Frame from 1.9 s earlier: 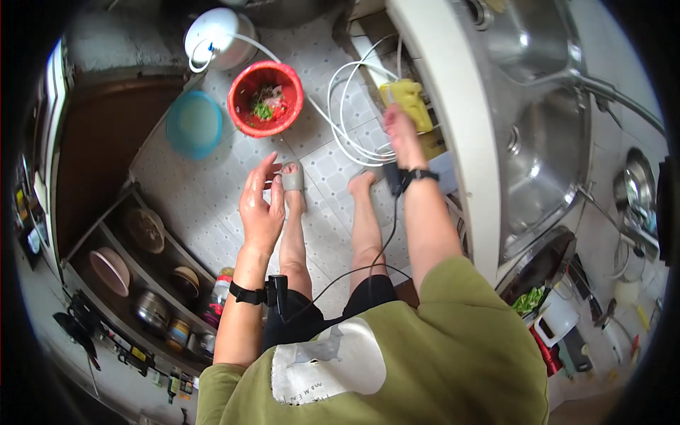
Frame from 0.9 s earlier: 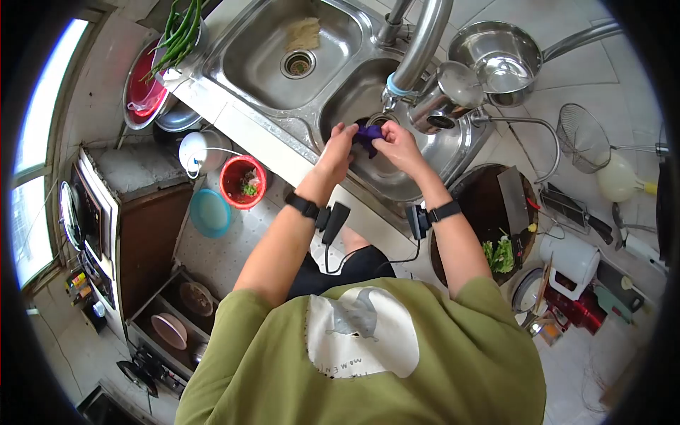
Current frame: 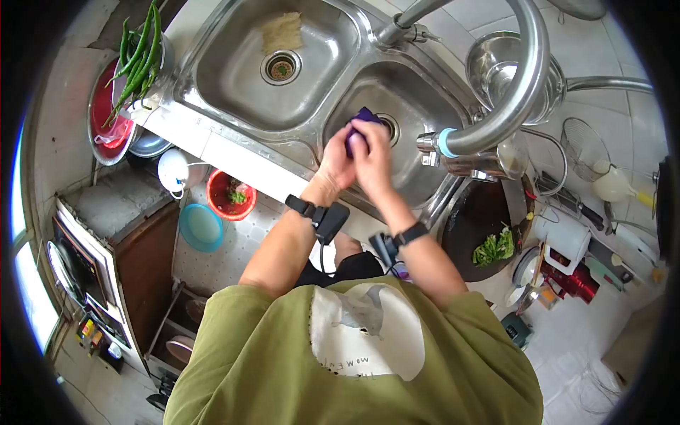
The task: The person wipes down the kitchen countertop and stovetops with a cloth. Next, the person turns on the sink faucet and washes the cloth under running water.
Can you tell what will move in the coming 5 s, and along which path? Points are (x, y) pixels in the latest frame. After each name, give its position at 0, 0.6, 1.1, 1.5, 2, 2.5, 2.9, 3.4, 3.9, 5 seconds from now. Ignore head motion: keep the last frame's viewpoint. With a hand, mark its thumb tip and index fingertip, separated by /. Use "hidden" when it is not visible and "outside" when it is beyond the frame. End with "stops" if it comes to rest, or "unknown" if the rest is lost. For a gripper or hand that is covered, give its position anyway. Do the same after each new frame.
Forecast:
purple cloth: (362, 125) (378, 131) (355, 148) (358, 139) (359, 133) (355, 139) (375, 128) (372, 132) (360, 141) (365, 153)
left hand: (353, 127)/(370, 123) (347, 128)/(369, 129) (349, 129)/(361, 131) (354, 131)/(367, 125) (357, 130)/(372, 127) (352, 131)/(365, 128) (354, 129)/(363, 126) (343, 127)/(362, 123) (356, 130)/(374, 129) (361, 139)/(374, 136)
right hand: (358, 133)/(361, 124) (348, 136)/(341, 121) (353, 158)/(358, 138) (360, 150)/(362, 130) (366, 122)/(362, 110) (355, 160)/(355, 139) (394, 120)/(391, 115) (347, 154)/(353, 128) (366, 127)/(368, 109) (371, 118)/(373, 125)

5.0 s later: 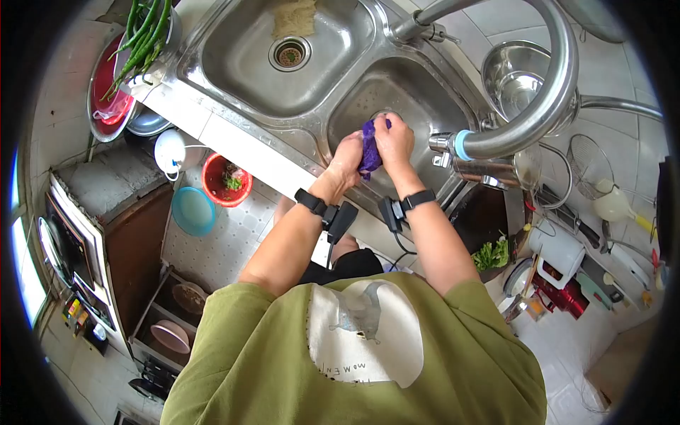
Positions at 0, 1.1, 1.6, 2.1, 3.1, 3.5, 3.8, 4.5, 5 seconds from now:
purple cloth: (370, 149) (369, 138) (348, 140) (348, 140) (348, 140) (348, 140) (348, 140) (384, 158) (390, 124)
left hand: (367, 133)/(379, 132) (361, 126)/(344, 111) (293, 160)/(303, 148) (201, 203)/(202, 198) (203, 207)/(205, 200) (199, 208)/(201, 200) (204, 199)/(209, 186) (375, 138)/(370, 131) (371, 118)/(391, 121)
right hand: (379, 113)/(380, 120) (394, 137)/(389, 131) (360, 179)/(349, 181) (300, 154)/(295, 157) (312, 121)/(309, 129) (291, 148)/(288, 152) (257, 217)/(247, 214) (391, 156)/(386, 159) (370, 140)/(374, 116)

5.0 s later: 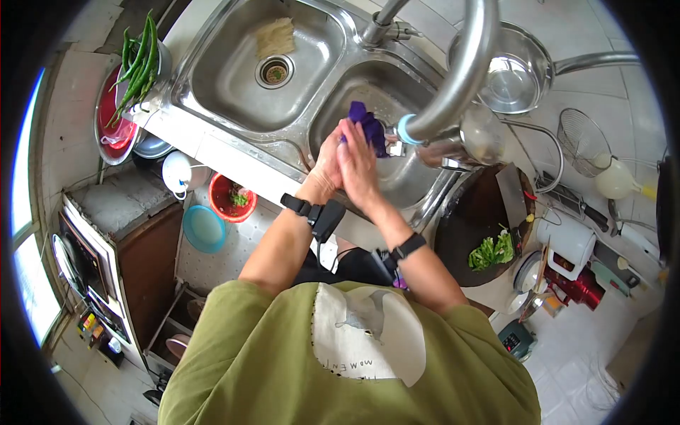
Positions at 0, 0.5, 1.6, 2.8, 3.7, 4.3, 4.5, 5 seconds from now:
purple cloth: (367, 126) (355, 128) (350, 136) (340, 165) (343, 143) (352, 146) (354, 141) (346, 150)
left hand: (347, 122)/(368, 123) (339, 118)/(353, 119) (343, 125)/(350, 123) (347, 132)/(357, 135) (343, 125)/(355, 130) (348, 135)/(351, 130) (349, 145)/(354, 117) (344, 126)/(355, 129)
right hand: (345, 143)/(349, 121) (362, 115)/(363, 119) (362, 115)/(362, 122) (343, 121)/(346, 133) (332, 123)/(336, 135) (361, 119)/(360, 124) (364, 126)/(357, 126) (344, 117)/(350, 130)

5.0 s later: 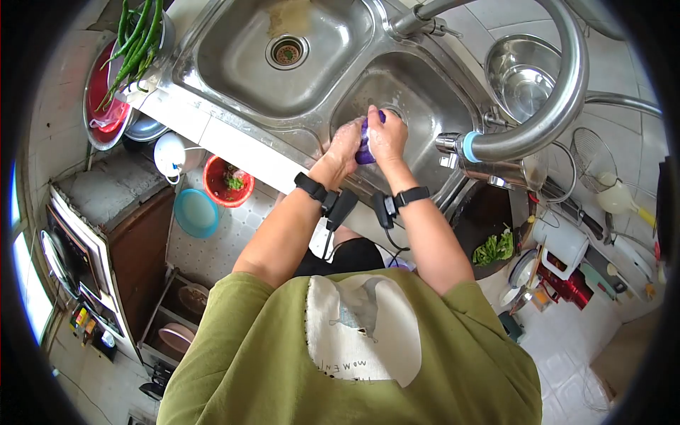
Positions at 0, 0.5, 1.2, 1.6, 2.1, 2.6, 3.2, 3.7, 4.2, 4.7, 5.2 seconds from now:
purple cloth: (365, 142) (384, 131) (363, 161) (370, 145) (364, 146) (374, 137) (363, 135) (367, 139) (357, 124) (366, 138) (375, 128)
right hand: (370, 109)/(373, 122) (407, 106)/(404, 110) (370, 111)/(369, 125) (374, 108)/(376, 117) (364, 109)/(367, 119) (396, 103)/(392, 111) (370, 115)/(371, 127) (373, 111)/(373, 120) (360, 117)/(365, 125) (370, 105)/(370, 112) (391, 116)/(395, 130)

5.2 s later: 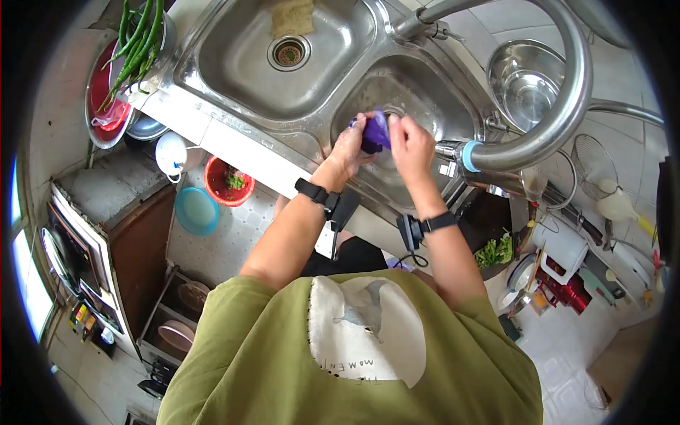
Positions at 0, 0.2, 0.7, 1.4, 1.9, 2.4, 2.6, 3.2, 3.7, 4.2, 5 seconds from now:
purple cloth: (375, 132) (376, 135) (377, 125) (373, 136) (371, 136) (382, 155) (384, 139) (393, 148) (398, 157) (374, 146) (373, 151)
left hand: (361, 117)/(374, 116) (354, 111)/(373, 102) (364, 114)/(382, 121) (366, 116)/(374, 117) (363, 122)/(373, 129) (376, 129)/(389, 133) (367, 117)/(385, 119) (363, 143)/(371, 116) (380, 148)/(392, 123) (374, 123)/(388, 130) (375, 126)/(388, 129)
right hand: (391, 120)/(395, 135) (395, 132)/(399, 134) (372, 128)/(384, 127) (377, 119)/(380, 126) (358, 130)/(362, 144) (390, 125)/(390, 135) (401, 145)/(405, 152) (422, 148)/(419, 145) (408, 171)/(413, 144) (371, 138)/(376, 135) (381, 116)/(381, 122)

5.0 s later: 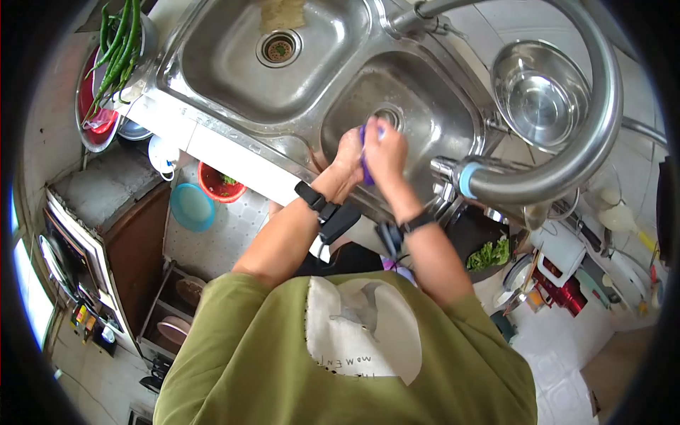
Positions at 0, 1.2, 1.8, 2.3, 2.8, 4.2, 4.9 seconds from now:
purple cloth: (367, 154) hidden (376, 138) (375, 145) (397, 122) (347, 114) (347, 114)
left hand: (369, 127)/(383, 130) (370, 126)/(374, 141) (366, 118)/(378, 119) (367, 125)/(375, 126) (402, 105)/(397, 106) (368, 127)/(370, 107) (396, 149)/(402, 121)
right hand: (375, 117)/(375, 123) (394, 93)/(388, 108) (381, 100)/(385, 106) (458, 21)/(442, 35) (461, 21)/(445, 33) (373, 96)/(358, 104) (408, 119)/(391, 122)

